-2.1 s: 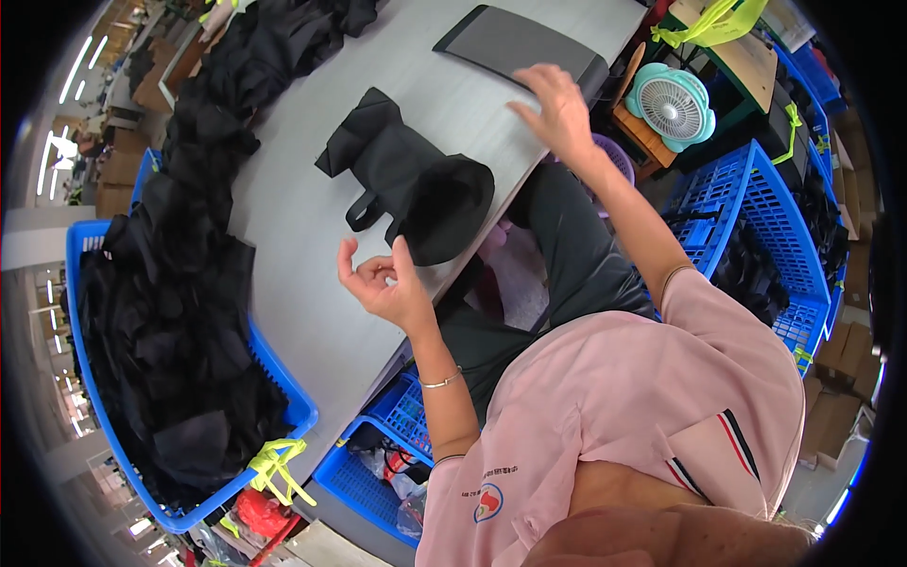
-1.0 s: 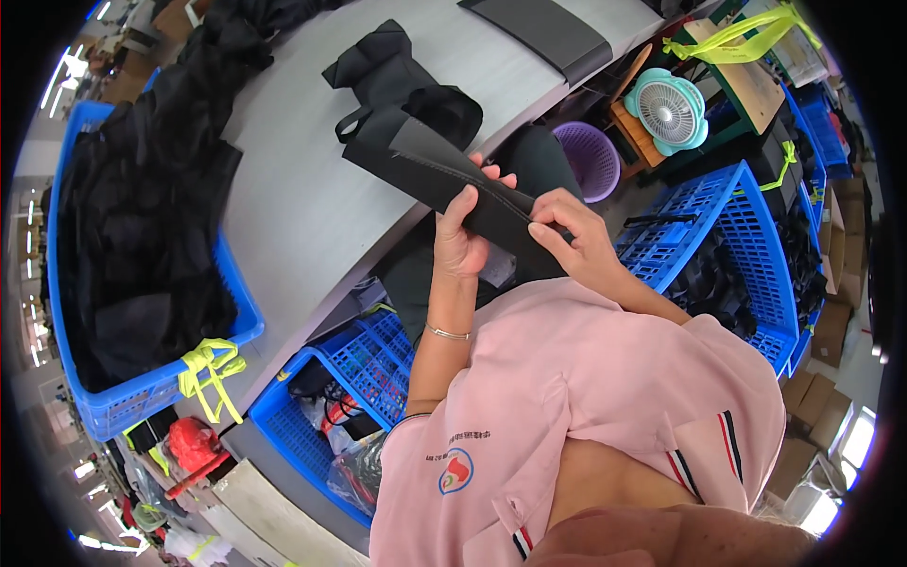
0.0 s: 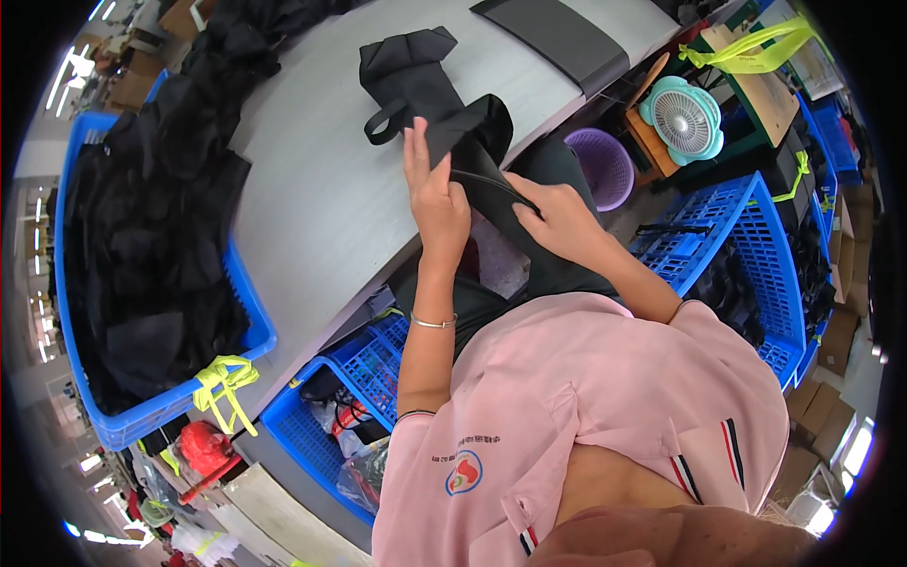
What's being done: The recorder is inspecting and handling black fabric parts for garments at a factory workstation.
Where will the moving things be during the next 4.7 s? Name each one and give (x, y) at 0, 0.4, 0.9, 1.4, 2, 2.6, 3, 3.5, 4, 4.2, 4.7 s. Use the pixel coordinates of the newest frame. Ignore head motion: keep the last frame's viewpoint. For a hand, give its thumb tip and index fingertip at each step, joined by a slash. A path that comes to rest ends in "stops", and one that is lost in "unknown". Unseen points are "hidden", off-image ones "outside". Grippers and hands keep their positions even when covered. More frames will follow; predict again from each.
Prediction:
black fabric sleeve with loop: (429, 102) (447, 133) (467, 134) (471, 136) (462, 133) (434, 136) (446, 139) (446, 159) (470, 191) (494, 203) (755, 273)
left hand: (445, 182)/(453, 153) (486, 229)/(506, 200) (473, 208)/(435, 166) (483, 220)/(458, 164) (456, 230)/(428, 193) (484, 227)/(488, 210) (481, 225)/(480, 214) (432, 205)/(432, 192) (469, 180)/(437, 128) (452, 166)/(420, 128) (413, 168)/(390, 148)
right hand: (521, 210)/(503, 175) (482, 188)/(476, 168) (501, 145)/(487, 142) (504, 156)/(486, 152) (480, 178)/(476, 156) (464, 222)/(450, 198) (450, 222)/(447, 205) (456, 249)/(460, 238) (505, 220)/(511, 200) (523, 221)/(520, 212) (721, 309)/(730, 305)

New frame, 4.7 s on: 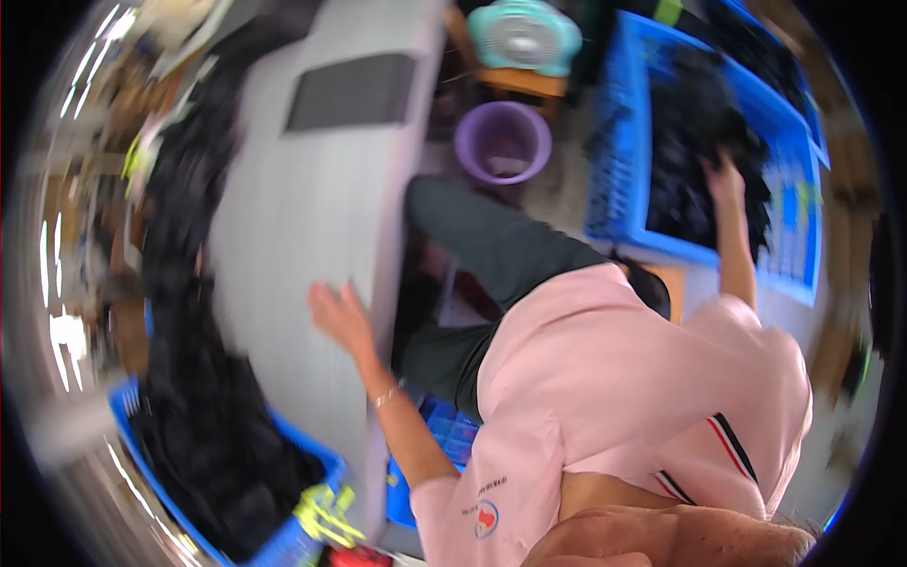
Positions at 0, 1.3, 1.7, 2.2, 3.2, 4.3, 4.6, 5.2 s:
black fabric sleeve with loop: hidden (304, 278) (326, 292) (337, 277) (391, 256) (384, 266) (354, 340) (386, 316)
left hand: (345, 285)/(319, 284) (342, 341)/(304, 343) (397, 300)/(352, 290) (401, 287)/(387, 272) (475, 294)/(462, 275) (353, 291)/(362, 285) (287, 330)/(300, 324) (340, 321)/(345, 318)
right hand: (701, 161)/(706, 148) (370, 291)/(351, 291) (390, 293)/(375, 292) (401, 289)/(389, 283) (342, 256)/(328, 233) (378, 292)/(371, 288) (445, 345)/(429, 339) (377, 283)/(366, 279)

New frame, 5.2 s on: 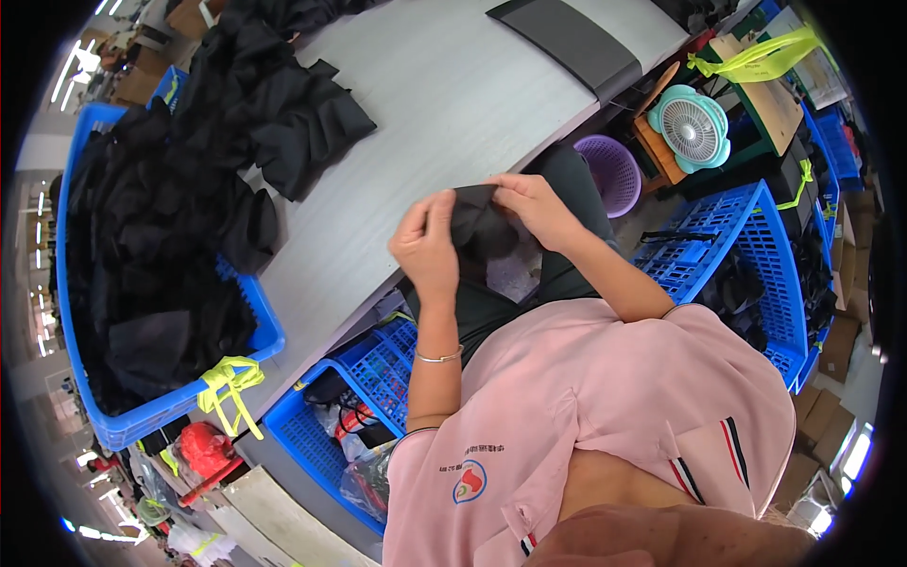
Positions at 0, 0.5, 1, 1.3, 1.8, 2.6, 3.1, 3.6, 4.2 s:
black fabric sleeve with loop: (479, 227) (511, 264) (521, 301) (458, 274) (450, 282) (462, 239) (435, 182) (446, 130) (456, 121)
left hand: (440, 195)/(443, 196) (441, 233)/(466, 216) (484, 251)/(492, 233) (437, 191)/(427, 176) (432, 215)/(432, 199) (452, 226)/(450, 209) (427, 212)/(431, 200) (398, 171)/(407, 158) (438, 178)/(436, 155)
right hand: (492, 193)/(478, 181) (504, 191)/(495, 193) (475, 311)/(467, 308) (523, 211)/(516, 216) (523, 233)/(531, 238) (505, 192)/(492, 164) (500, 122)/(505, 113) (507, 149)/(494, 143) (519, 119)/(488, 126)

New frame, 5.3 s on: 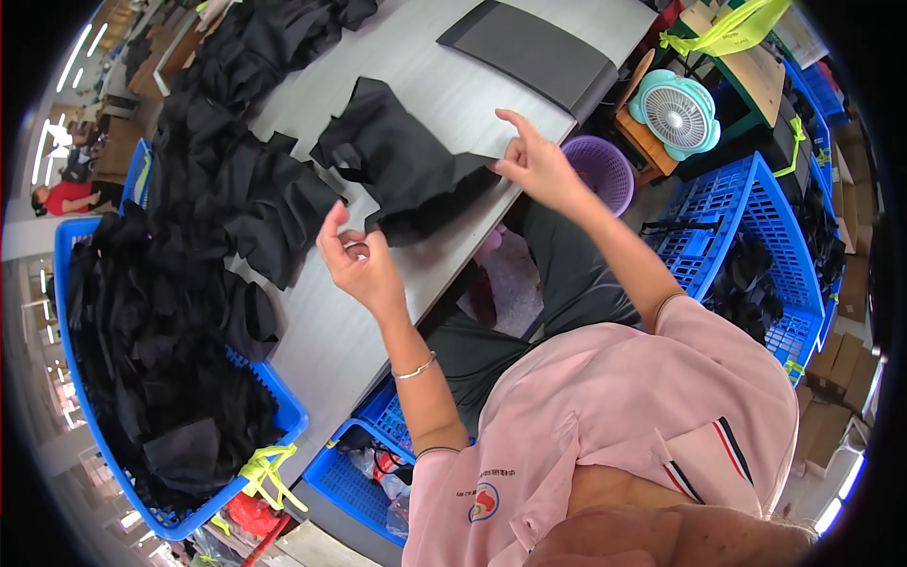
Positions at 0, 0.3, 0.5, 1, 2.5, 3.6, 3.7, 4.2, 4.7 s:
black fabric sleeve with loop: (401, 163) (390, 170) (390, 170) (390, 170) (393, 162) (513, 180) (510, 181) (490, 189) (473, 190)
dark gray flexible sheet: (527, 54) (527, 54) (525, 43) (538, 170) (481, 248) hidden hidden hidden hidden
left hand: (375, 224)/(348, 208) (468, 514)/(411, 532) outside (506, 293)/(516, 270) (431, 224)/(437, 178) (505, 273)/(506, 232) (508, 276)/(508, 233) (520, 275)/(491, 233) (458, 276)/(454, 253)
right hand: (494, 170)/(496, 117) (541, 95)/(550, 65) (544, 81)/(551, 65) (561, 216)/(568, 212) (514, 256)/(495, 217) (533, 185)/(514, 179) (531, 190)/(512, 181) (524, 193)/(498, 193) (497, 248)/(479, 232)

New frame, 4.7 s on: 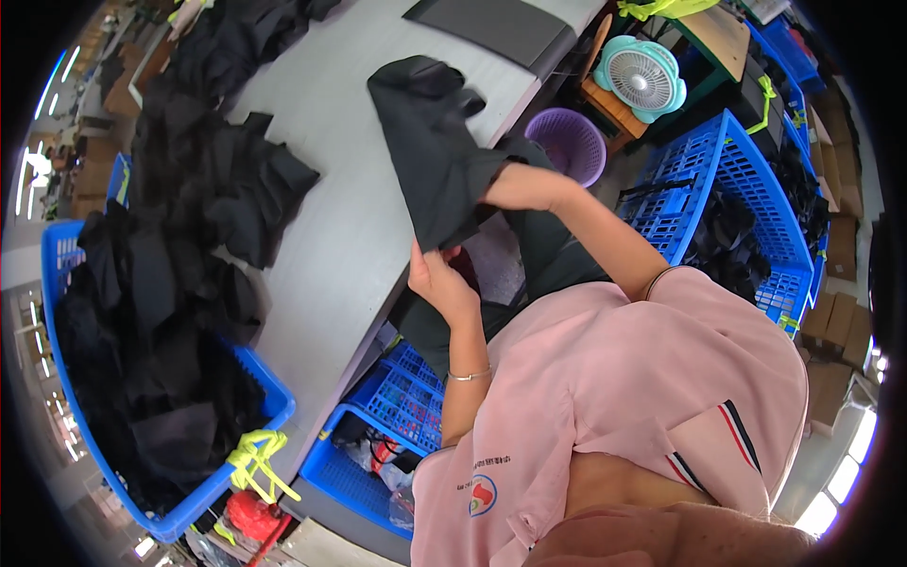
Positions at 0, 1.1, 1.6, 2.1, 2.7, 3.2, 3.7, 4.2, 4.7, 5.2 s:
black fabric sleeve with loop: (439, 149) (430, 165) (460, 175) (648, 188) hidden hidden hidden hidden hidden hidden
black fabric sleeve with loop: (264, 194) (264, 194) (264, 194) (264, 194) (264, 194) (266, 192) (366, 198) (481, 191) (421, 195) (433, 242)
left hand: (433, 237)/(427, 216) (444, 230)/(447, 219) (434, 173)/(395, 144) (487, 212)/(470, 176) (391, 220)/(372, 207) (341, 165)/(302, 172) (410, 239)/(404, 213) (545, 269)/(547, 259) (355, 196)/(364, 186) (375, 206)/(382, 205)
right hand: (470, 207)/(451, 195) (454, 248)/(457, 241) (506, 198)/(526, 158) (658, 237)/(658, 228) (686, 225)/(690, 218) (491, 186)/(481, 179) (414, 239)/(403, 231) (431, 153)/(410, 141) (406, 245)/(398, 225) (465, 212)/(462, 168)

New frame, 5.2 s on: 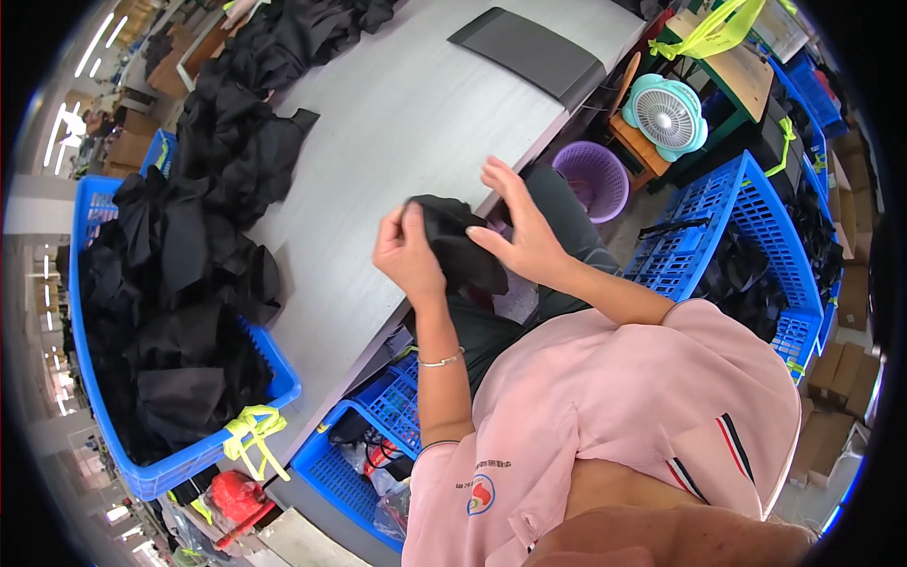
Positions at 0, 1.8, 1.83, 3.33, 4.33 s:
black fabric sleeve with loop: (456, 244) (332, 320) (332, 325) (417, 243) (406, 173)
left hand: (407, 208)/(414, 208) (355, 282)/(341, 254) (345, 285)/(332, 258) (418, 240)/(435, 219) (364, 223)/(372, 206)
right hand: (488, 224)/(490, 184) (558, 158)/(555, 181) (559, 143)/(553, 163) (461, 194)/(450, 162) (459, 198)/(450, 189)

